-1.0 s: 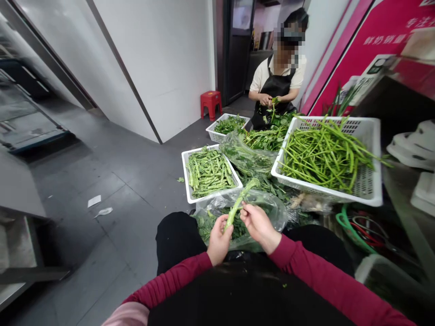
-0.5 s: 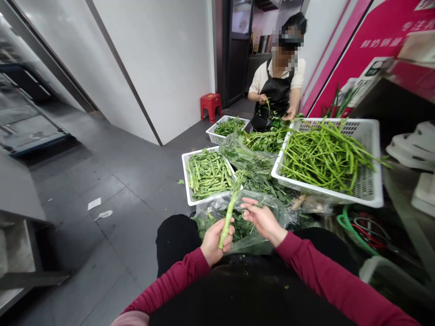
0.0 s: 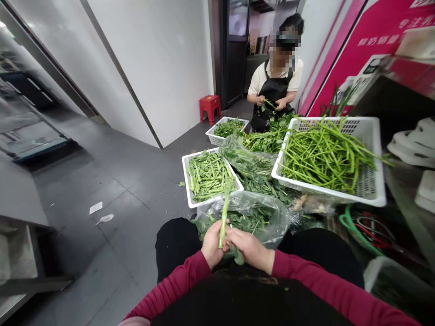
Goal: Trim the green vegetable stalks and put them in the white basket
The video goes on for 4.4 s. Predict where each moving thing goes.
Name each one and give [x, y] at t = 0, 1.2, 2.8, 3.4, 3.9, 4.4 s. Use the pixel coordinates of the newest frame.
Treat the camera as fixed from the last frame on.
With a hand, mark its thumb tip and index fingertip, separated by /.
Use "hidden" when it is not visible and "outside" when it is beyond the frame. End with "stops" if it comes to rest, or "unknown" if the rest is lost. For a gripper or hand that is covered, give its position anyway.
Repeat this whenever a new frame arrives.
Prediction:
green vegetable stalk: [224, 216] [236, 234] [244, 229] [249, 218] [249, 222] [245, 212]
left hand: [223, 222]/[227, 223] [231, 244]/[237, 254] [237, 254]/[237, 242] [238, 243]/[241, 231] [239, 244]/[241, 233] [239, 235]/[240, 227]
right hand: [233, 239]/[230, 242] [251, 227]/[246, 221] [255, 221]/[254, 217] [245, 249]/[245, 253] [264, 208]/[267, 210] [258, 215]/[260, 222]

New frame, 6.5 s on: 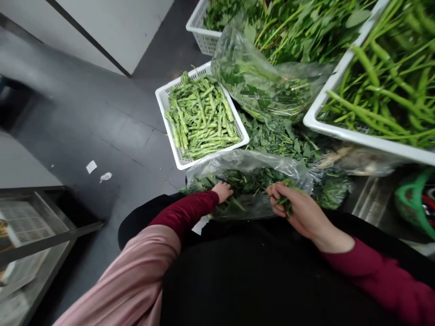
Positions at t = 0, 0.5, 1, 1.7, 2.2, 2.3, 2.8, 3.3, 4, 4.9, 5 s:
green vegetable stalk: hidden [246, 256] [240, 268] [225, 219] [226, 224] [216, 219] [214, 212] [232, 223] [200, 224] [236, 239] [213, 228]
clear plastic bag of greens: [248, 186] [248, 186] [248, 186] [248, 186] [248, 186] [235, 198] [241, 201] [234, 240] stops
handful of torn leaves: [284, 201] hidden hidden outside hidden hidden hidden hidden hidden hidden hidden
left hand: [230, 194]/[231, 196] [239, 255]/[252, 250] [229, 287]/[239, 271] [225, 244]/[225, 244] [225, 261]/[229, 248] [219, 256]/[222, 238] [212, 244]/[217, 232] [223, 252]/[227, 248] [204, 233]/[211, 233] [219, 255]/[222, 258] [209, 237]/[216, 247]
right hand: [276, 185]/[278, 195] [249, 233]/[251, 235] [251, 253]/[250, 235] outside/[431, 279] [322, 246]/[315, 221] [256, 225]/[241, 206] [257, 233]/[260, 232] [232, 242]/[240, 239] [210, 321]/[215, 322] [224, 282]/[220, 274] [216, 294]/[215, 287]

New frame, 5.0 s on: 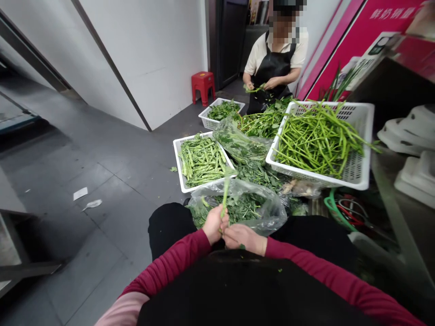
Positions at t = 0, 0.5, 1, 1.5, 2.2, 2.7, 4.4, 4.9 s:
green vegetable stalk: [225, 197] [234, 206] [232, 185] [226, 196] [235, 190] [236, 190] hidden hidden
left hand: [222, 203]/[226, 213] [229, 209]/[230, 223] [229, 206]/[227, 216] [225, 204]/[228, 215] [229, 218]/[227, 222] [228, 212]/[226, 214] unknown
right hand: [229, 231]/[227, 233] [242, 186]/[243, 195] [242, 194]/[240, 192] [231, 215]/[227, 213] [235, 217]/[230, 216] [252, 212]/[244, 199] unknown

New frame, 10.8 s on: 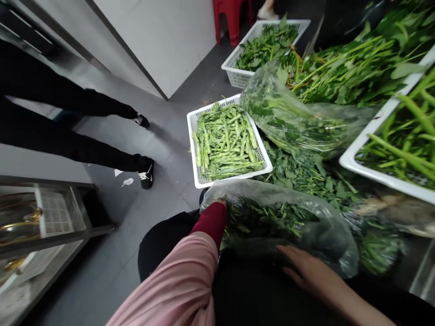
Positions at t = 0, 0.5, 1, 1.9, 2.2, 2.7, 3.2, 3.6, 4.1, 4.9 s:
green vegetable stalk: hidden hidden hidden [268, 310] [238, 279] outside [268, 300] [259, 302] [231, 318] [212, 286]
right hand: [288, 266]/[274, 247] [284, 255]/[272, 239] [279, 267]/[273, 255] outside outside outside outside/[288, 310] [280, 325]/outside [277, 319]/[272, 300] unknown

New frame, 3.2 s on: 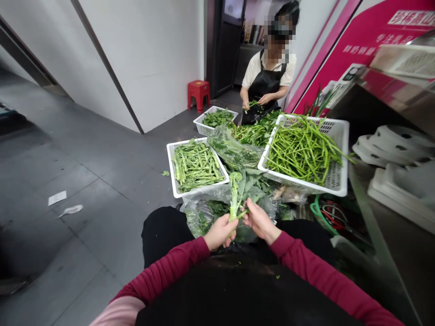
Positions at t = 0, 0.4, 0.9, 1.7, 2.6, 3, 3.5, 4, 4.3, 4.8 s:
green vegetable stalk: [235, 199] [231, 199] [221, 201] [210, 202] [232, 199] [232, 201] [228, 197] [240, 208] [247, 209] [240, 208]
left hand: [238, 219]/[236, 223] [239, 221]/[235, 223] [217, 206]/[222, 212] [214, 202]/[213, 207] [230, 223]/[229, 222] [231, 226]/[229, 226] [228, 218]/[226, 220] [232, 232]/[229, 231] stops

